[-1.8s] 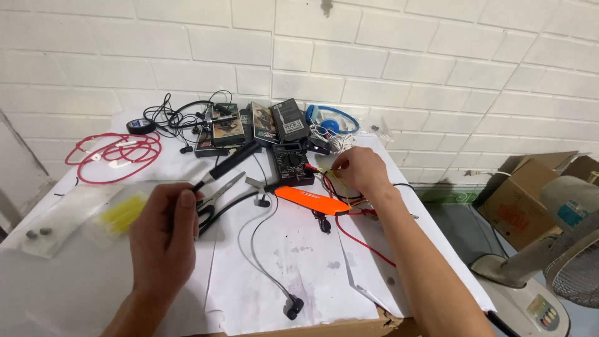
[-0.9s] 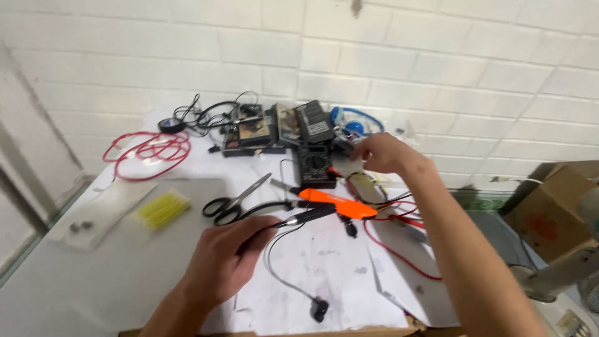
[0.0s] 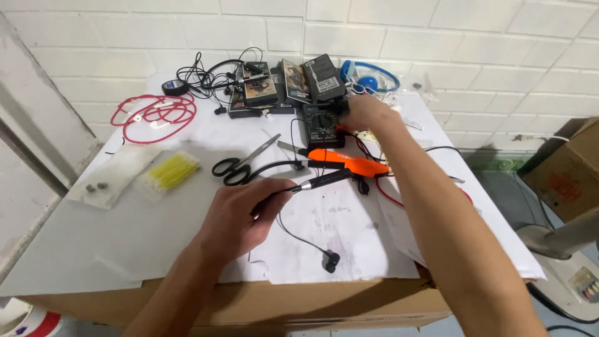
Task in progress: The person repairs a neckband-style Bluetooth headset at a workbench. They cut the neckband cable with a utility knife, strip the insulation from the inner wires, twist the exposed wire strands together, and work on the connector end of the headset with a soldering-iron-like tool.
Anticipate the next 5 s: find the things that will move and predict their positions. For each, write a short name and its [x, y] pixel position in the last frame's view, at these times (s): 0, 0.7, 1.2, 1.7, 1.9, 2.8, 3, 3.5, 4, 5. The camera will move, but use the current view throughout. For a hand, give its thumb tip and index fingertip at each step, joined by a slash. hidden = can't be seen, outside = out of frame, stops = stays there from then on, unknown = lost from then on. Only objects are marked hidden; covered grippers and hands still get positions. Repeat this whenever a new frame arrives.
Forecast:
black neckband Bluetooth headset: [314, 183] [323, 211] [326, 208] [320, 194] [322, 194] [319, 191] [320, 191] [317, 190] [324, 197] [329, 201]
thin yellow cleaning swab: hidden [367, 191] [349, 189] [365, 199] [355, 194] [354, 203] [333, 214] [342, 203] [360, 196] [346, 207]
left hand: [284, 191]/[294, 191] [298, 217]/[305, 212] [301, 215]/[310, 207] [294, 204]/[299, 198] [294, 205]/[297, 197] [291, 199]/[292, 193] [291, 198]/[292, 192] [287, 198]/[290, 190] [297, 204]/[298, 200] [296, 202]/[303, 199]
right hand: [341, 124]/[352, 120] [384, 200]/[375, 188] [370, 202]/[359, 192] [376, 217]/[372, 210] [359, 210]/[362, 199] [365, 228]/[367, 213] [341, 242]/[344, 220] [351, 229]/[351, 213] [373, 217]/[377, 207] [350, 231]/[353, 220]

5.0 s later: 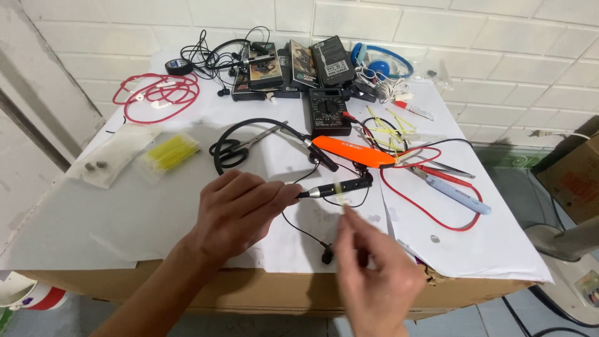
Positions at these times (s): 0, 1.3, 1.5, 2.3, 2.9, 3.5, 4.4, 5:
thin yellow cleaning swab: [341, 198] [320, 201] [334, 200] [338, 200] [364, 194] [346, 196] [347, 196] [361, 201]
left hand: [289, 191]/[296, 189] [292, 196]/[296, 189] [290, 195]/[296, 189] [288, 187]/[286, 184] stops
right hand: [343, 223]/[347, 212] [326, 228]/[328, 214] [335, 223]/[337, 222] [344, 231]/[350, 212] [366, 217]/[374, 204] [349, 225]/[357, 207] [348, 221]/[354, 207] [364, 226]/[371, 213]

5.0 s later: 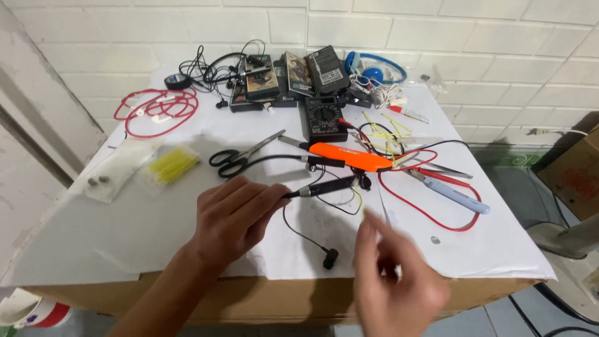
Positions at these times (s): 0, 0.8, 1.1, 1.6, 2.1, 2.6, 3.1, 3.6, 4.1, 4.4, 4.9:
black neckband Bluetooth headset: [314, 190] [315, 191] [319, 189] [319, 195] [318, 198] [338, 226] [342, 222] [339, 219] [319, 195] [317, 185] [296, 140]
thin yellow cleaning swab: [360, 202] [378, 189] [382, 198] [376, 192] [364, 203] [406, 223] [375, 227] [372, 226] [448, 188] [416, 114] hidden
left hand: [286, 194]/[285, 190] [288, 195]/[285, 194] [290, 201]/[287, 200] [292, 206]/[289, 203] [290, 208]/[290, 204] [306, 240]/[315, 225] [307, 234]/[315, 226] [303, 232]/[308, 220] [282, 215]/[285, 210] [279, 206]/[286, 200] [263, 154]/[267, 146]
right hand: [364, 227]/[371, 214] [381, 216]/[386, 201] [385, 234]/[392, 222] [374, 222]/[385, 203] [374, 242]/[374, 225] [414, 249]/[421, 240] [388, 256]/[388, 243] [376, 250]/[382, 237] [463, 205]/[459, 214] [433, 118]/[434, 115] [464, 158]/[447, 150]

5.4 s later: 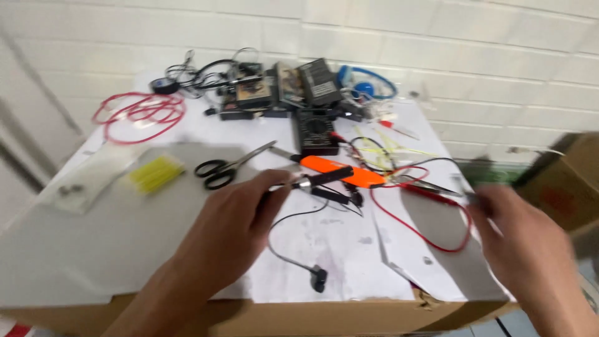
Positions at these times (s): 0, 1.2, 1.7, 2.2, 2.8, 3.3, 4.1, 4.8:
black neckband Bluetooth headset: [314, 180] [328, 207] [332, 210] [330, 211] [324, 208] [328, 214] [326, 212] [331, 218]
light blue handled tool: [464, 192] [383, 250] [386, 255] [353, 280] [393, 261] [382, 278] [351, 282] [392, 266]
left hand: [285, 198]/[292, 181] [314, 226]/[320, 211] [318, 223]/[321, 210] [317, 226]/[319, 205] [310, 220]/[308, 213] [307, 224]/[311, 211] [313, 227]/[311, 211] [316, 229]/[313, 214]
right hand: [473, 213]/[486, 198] [366, 232]/[371, 201] [364, 241]/[366, 205] [344, 260]/[345, 227] [377, 235]/[384, 201] [371, 252]/[370, 221] [344, 268]/[341, 235] [383, 245]/[414, 203]

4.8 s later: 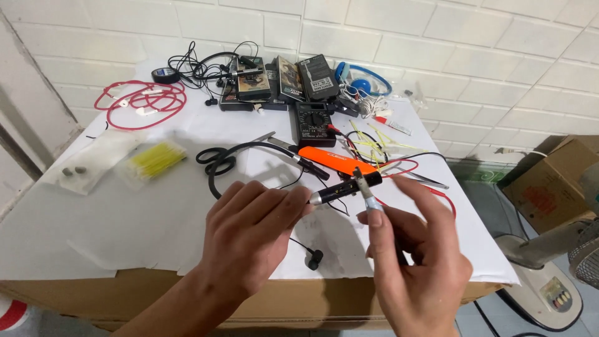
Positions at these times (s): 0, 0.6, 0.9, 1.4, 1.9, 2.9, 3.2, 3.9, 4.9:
black neckband Bluetooth headset: [325, 195] [325, 197] [325, 193] [326, 185] [326, 191] [335, 210] [332, 205] [335, 212] [334, 241]
light blue handled tool: [379, 215] [388, 228] [387, 229] [381, 232] [403, 224] [389, 262] [408, 230] [409, 265] [369, 255]
left hand: [311, 205]/[309, 189] [307, 206]/[309, 196] [308, 206]/[309, 194] [312, 206]/[317, 208] [310, 214]/[316, 219] [317, 221]/[311, 207] [316, 217]/[308, 202] [318, 215]/[311, 203] [308, 234]/[314, 227]
right hand: [372, 220]/[401, 182] [373, 223]/[375, 196] [368, 221]/[377, 197] [366, 221]/[373, 204] [383, 214]/[389, 187] [379, 252]/[374, 221] [394, 223]/[398, 191] [384, 279]/[372, 238] [411, 291]/[380, 256]

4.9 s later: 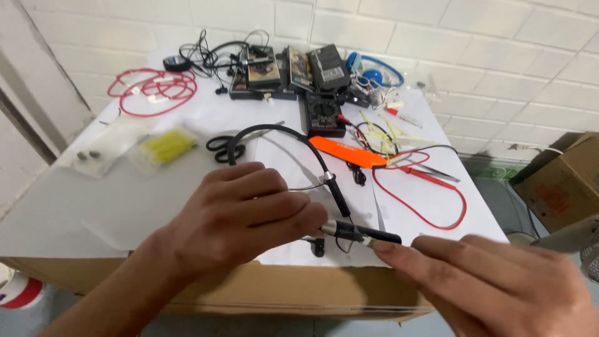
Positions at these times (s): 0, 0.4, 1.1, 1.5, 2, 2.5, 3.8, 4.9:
black neckband Bluetooth headset: [341, 229] [347, 239] [363, 249] [373, 221] [363, 216] [360, 226] [337, 200] [344, 211]
light blue handled tool: [376, 244] [425, 264] [407, 262] [407, 277] [388, 265] [404, 268] [397, 239] [417, 235]
left hand: [315, 222]/[321, 215] [320, 228]/[324, 220] [337, 234]/[336, 228] [341, 228]/[350, 213] [335, 231]/[342, 218] [336, 232]/[333, 221] [315, 217]/[322, 205] [321, 215]/[322, 200]
right hand: [419, 282]/[387, 246] [468, 293]/[437, 272] [449, 292]/[423, 269] [394, 286]/[397, 233] [392, 269]/[393, 232] [390, 269]/[387, 233] [380, 252]/[384, 209] [408, 242]/[412, 202]

